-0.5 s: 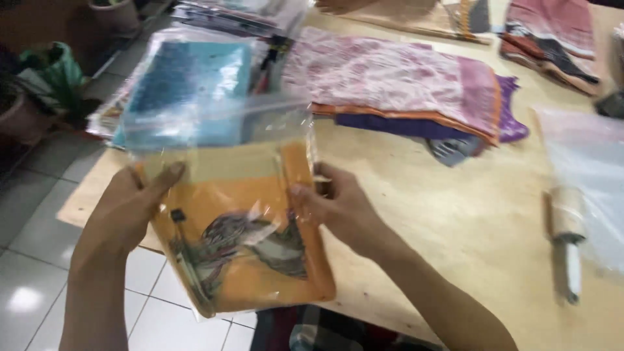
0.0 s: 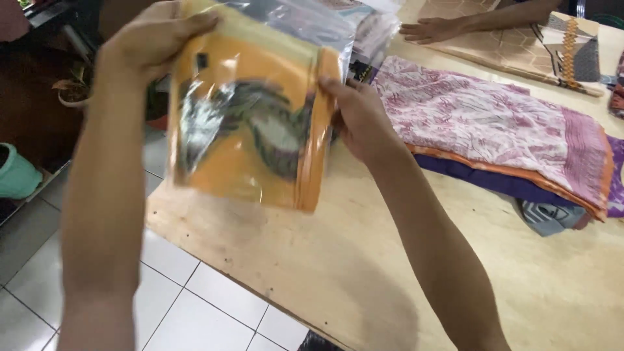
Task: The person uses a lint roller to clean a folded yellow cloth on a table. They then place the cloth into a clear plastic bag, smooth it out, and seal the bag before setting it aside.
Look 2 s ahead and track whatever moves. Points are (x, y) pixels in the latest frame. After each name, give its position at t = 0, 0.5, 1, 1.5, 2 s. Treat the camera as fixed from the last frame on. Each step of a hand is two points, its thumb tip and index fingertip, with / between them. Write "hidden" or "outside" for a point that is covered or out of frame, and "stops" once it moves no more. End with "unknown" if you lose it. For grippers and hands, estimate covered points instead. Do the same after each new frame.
yellow patterned cloth in clear plastic bag: (257, 107) (269, 107) stops
left hand: (220, 24)/(217, 30) (246, 79)/(226, 65) (240, 78)/(230, 75) (243, 72)/(225, 76) (245, 76)/(223, 80)
right hand: (320, 80)/(319, 87) (311, 96)/(332, 90) (304, 124)/(328, 119) (293, 120)/(326, 118) (285, 128)/(320, 128)

